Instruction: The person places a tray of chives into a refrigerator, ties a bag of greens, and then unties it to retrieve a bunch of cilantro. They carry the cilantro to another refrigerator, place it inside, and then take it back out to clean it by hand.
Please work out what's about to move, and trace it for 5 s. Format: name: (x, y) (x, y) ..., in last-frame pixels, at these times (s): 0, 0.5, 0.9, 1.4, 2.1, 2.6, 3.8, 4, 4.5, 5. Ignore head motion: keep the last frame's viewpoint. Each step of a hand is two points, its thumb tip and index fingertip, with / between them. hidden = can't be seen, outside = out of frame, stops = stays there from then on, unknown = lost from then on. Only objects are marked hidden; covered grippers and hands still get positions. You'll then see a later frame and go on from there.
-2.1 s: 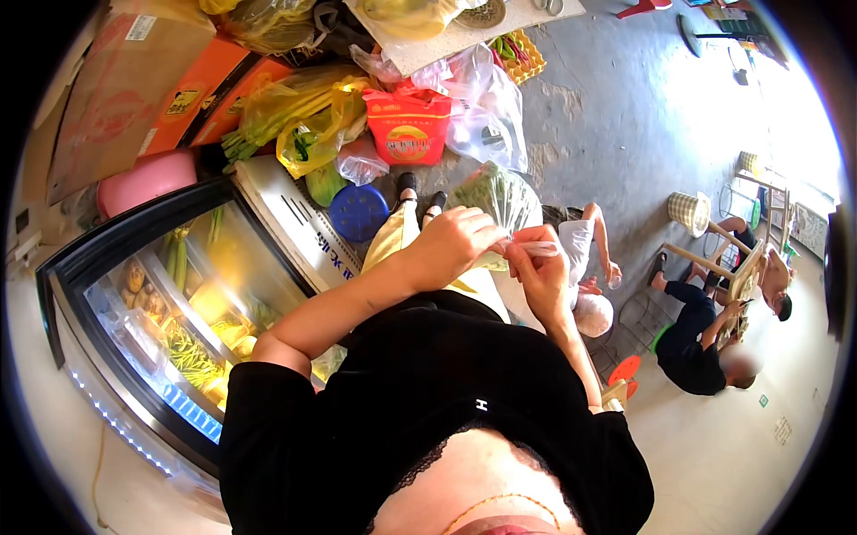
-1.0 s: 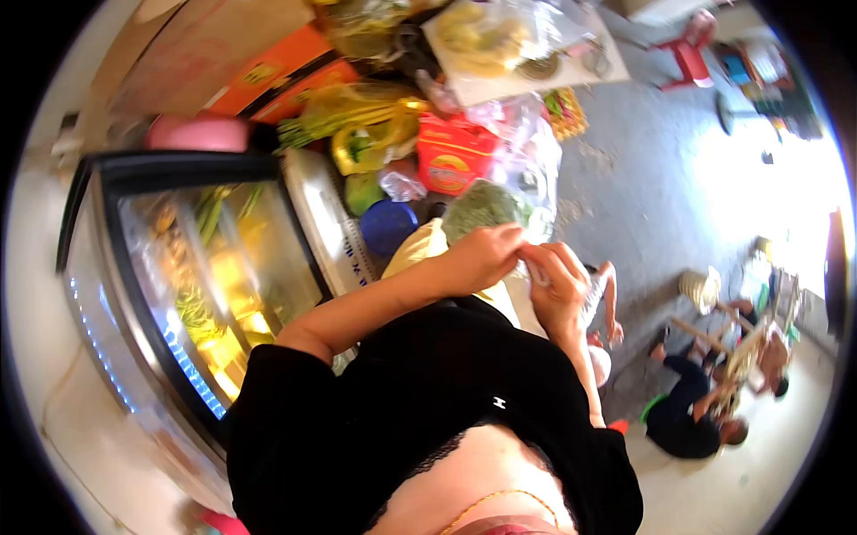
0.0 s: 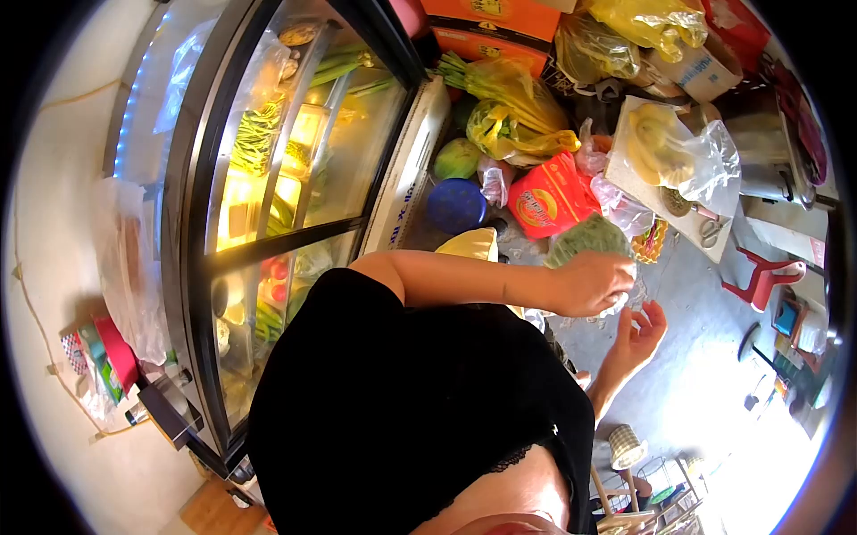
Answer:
knotted clear bag of greens: (591, 246) (591, 259) (594, 268) (608, 276) (637, 354) (680, 380) (810, 233) (815, 196) hidden hidden
left hand: (617, 298)/(618, 288) (607, 299)/(603, 293) (603, 315)/(602, 312) (605, 307)/(602, 309) (650, 352)/(650, 347) (673, 419)/(677, 415) (811, 232)/(808, 231) unknown
right hand: (628, 306)/(647, 300) (602, 304)/(608, 302) (604, 315)/(607, 315) (608, 321)/(611, 322) (639, 358)/(639, 362) (659, 392)/(665, 391) unknown

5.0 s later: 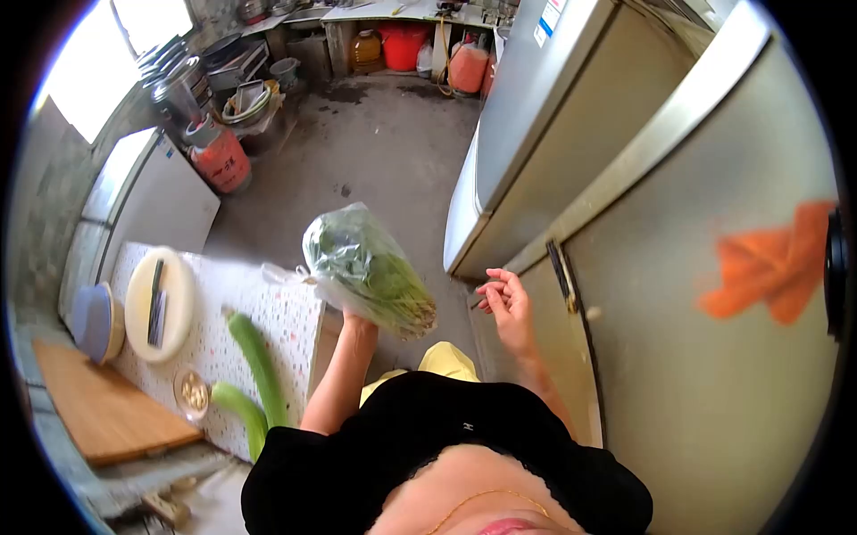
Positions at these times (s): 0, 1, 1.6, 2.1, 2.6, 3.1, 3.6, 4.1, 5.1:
knotted clear bag of greens: (367, 270) (357, 88) (407, 59) (431, 52) (449, 75) (458, 86) (468, 96) (475, 90) (477, 97)
silver refrigerator door: (525, 87) (525, 87) (597, 122) (522, 73) (410, 96) (409, 176) (467, 104) stops
clear crisper drawer: hidden hidden hidden hidden (520, 131) (520, 131) (520, 131) (523, 157) (501, 153)
left hand: (338, 261)/(361, 243) (344, 77)/(354, 77) (404, 48)/(413, 52) (432, 42)/(439, 50) (453, 66)/(456, 75) (464, 80)/(465, 87) (474, 87)/(476, 96) (471, 86)/(481, 93) (483, 89)/(487, 97)
right hand: (490, 285)/(489, 270) (507, 47)/(514, 37) (524, 86)/(532, 89) (461, 69)/(467, 67) (370, 83)/(356, 97) (325, 148)/(311, 165) (482, 130)/(490, 137) (542, 164)/(541, 167) (501, 158)/(500, 161)

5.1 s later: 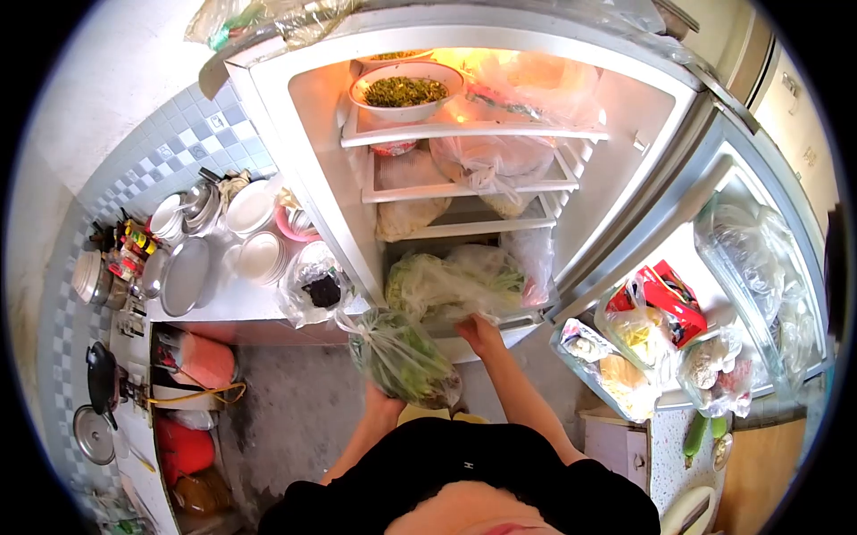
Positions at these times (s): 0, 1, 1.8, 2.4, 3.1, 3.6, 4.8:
knotted clear bag of greens: (403, 358) (379, 371) (456, 268) (464, 266) (465, 252) (472, 242) hidden
loose translucent bag of cilantro: (428, 284) (428, 284) (428, 284) (428, 284) (428, 284) (453, 296) (449, 273)
clear bag of long pale green stalks: (489, 277) (485, 277) hidden hidden (509, 277) hidden (489, 266)
left hand: (377, 350)/(392, 341) (357, 372)/(368, 362) (436, 291)/(449, 282) (456, 260)/(447, 247) (461, 247)/(456, 226) (464, 250)/(455, 222) (425, 271)/(447, 255)
right hand: (471, 308)/(467, 309) (483, 274)/(482, 266) (507, 286)/(493, 252) (480, 255)/(489, 235) (466, 268)/(468, 250) (477, 274)/(480, 263) (484, 273)/(481, 262)

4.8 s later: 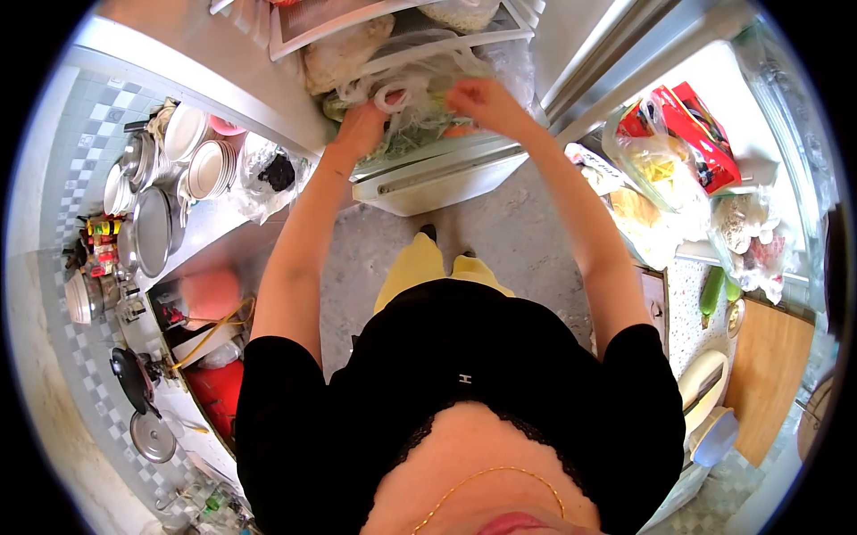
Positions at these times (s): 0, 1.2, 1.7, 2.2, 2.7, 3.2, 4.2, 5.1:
loose translucent bag of cilantro: (408, 107) (419, 107) (385, 133) (373, 184) (411, 184) (436, 191) (420, 219) (465, 239)
clear bag of long pale green stalks: (449, 83) (419, 111) stops
left hand: (381, 113)/(403, 88) (416, 144)/(400, 104) (351, 139)/(353, 127) (331, 225)/(327, 196) (309, 212)/(296, 196) (392, 190)/(384, 177) (353, 195)/(368, 185) (389, 307)/(370, 294)
right hand: (451, 97)/(446, 87) (443, 60)/(447, 61) (480, 119)/(474, 122) (431, 164)/(417, 158) (480, 180)/(489, 132) (482, 190)/(492, 146) (465, 168)/(462, 155) (578, 208)/(579, 194)

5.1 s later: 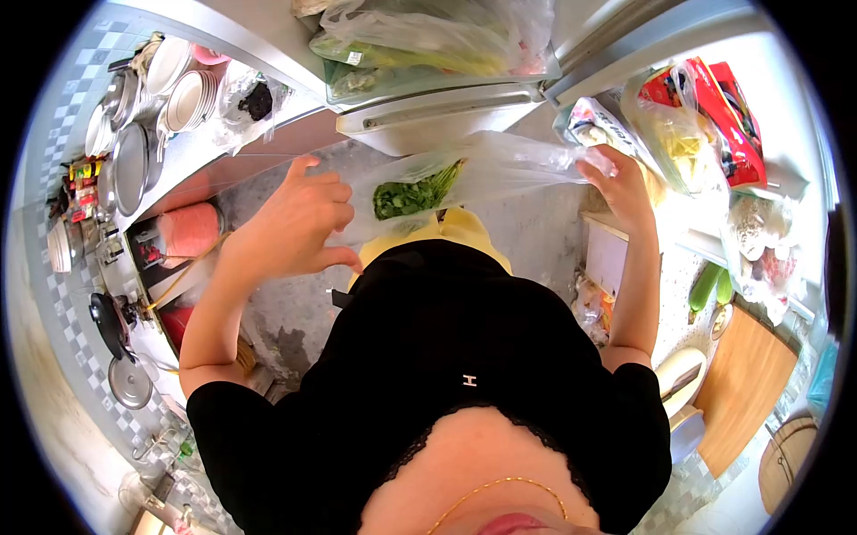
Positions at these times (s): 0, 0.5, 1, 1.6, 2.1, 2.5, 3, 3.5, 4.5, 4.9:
loose translucent bag of cilantro: (449, 181) (484, 198) (414, 199) (398, 195) (386, 185) (398, 190) (413, 196) (415, 199) (423, 187) (441, 180)
bunch of cilantro: (412, 194) (418, 201) (391, 197) (370, 193) (374, 186) (399, 184) (410, 185) (373, 224) (567, 130) (562, 125)
left hand: (351, 250)/(330, 233) (398, 212)/(376, 216) (275, 245)/(306, 190) (283, 252)/(285, 201) (232, 254)/(260, 205) (244, 244)/(265, 193) (284, 267)/(306, 206) (295, 260)/(319, 209) (297, 189)/(320, 149) (358, 237)/(346, 168)
right hand: (583, 168)/(587, 153) (433, 197)/(430, 193) (436, 185)/(430, 174) (389, 180)/(388, 168) (403, 157)/(402, 144) (446, 183)/(444, 165) (446, 156)/(452, 139) (402, 208)/(395, 198) (532, 181)/(538, 154) (527, 170)/(533, 163)

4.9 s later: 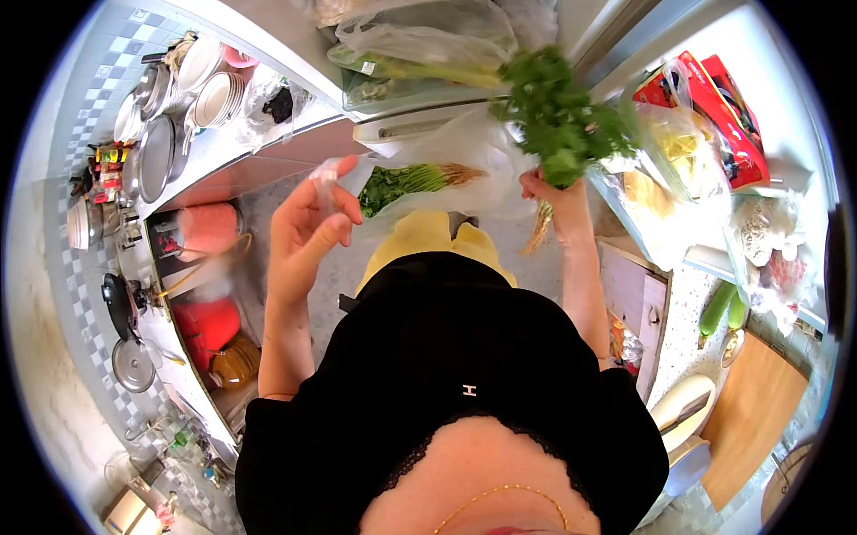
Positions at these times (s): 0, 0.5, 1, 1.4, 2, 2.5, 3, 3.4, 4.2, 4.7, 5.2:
loose translucent bag of cilantro: (435, 177) (469, 200) (455, 198) (463, 205) (445, 189) (455, 185) (440, 206) (430, 217) (481, 173) (552, 113) (486, 47)
bunch of cilantro: (560, 131) (499, 70) (509, 128) (517, 84) (513, 96) (525, 86) (488, 117) (487, 177) (627, 63) (643, 194) (544, 134)
left hand: (347, 216)/(345, 158) (430, 165)/(431, 151) (445, 170)/(445, 163) (451, 160)/(464, 160) (457, 143)/(457, 141) (459, 153)/(462, 143) (428, 131)/(454, 125) (419, 161)/(427, 150) (478, 156)/(500, 161) (488, 85)/(524, 29) (433, 33)/(452, 16)
right hand: (526, 175)/(532, 169) (490, 138)/(492, 114) (503, 164)/(498, 150) (472, 147)/(478, 133) (460, 150)/(465, 137) (475, 146)/(475, 135) (482, 156)/(482, 126) (491, 157)/(496, 137) (569, 138)/(566, 126) (539, 144)/(548, 132) (510, 167)/(514, 163)

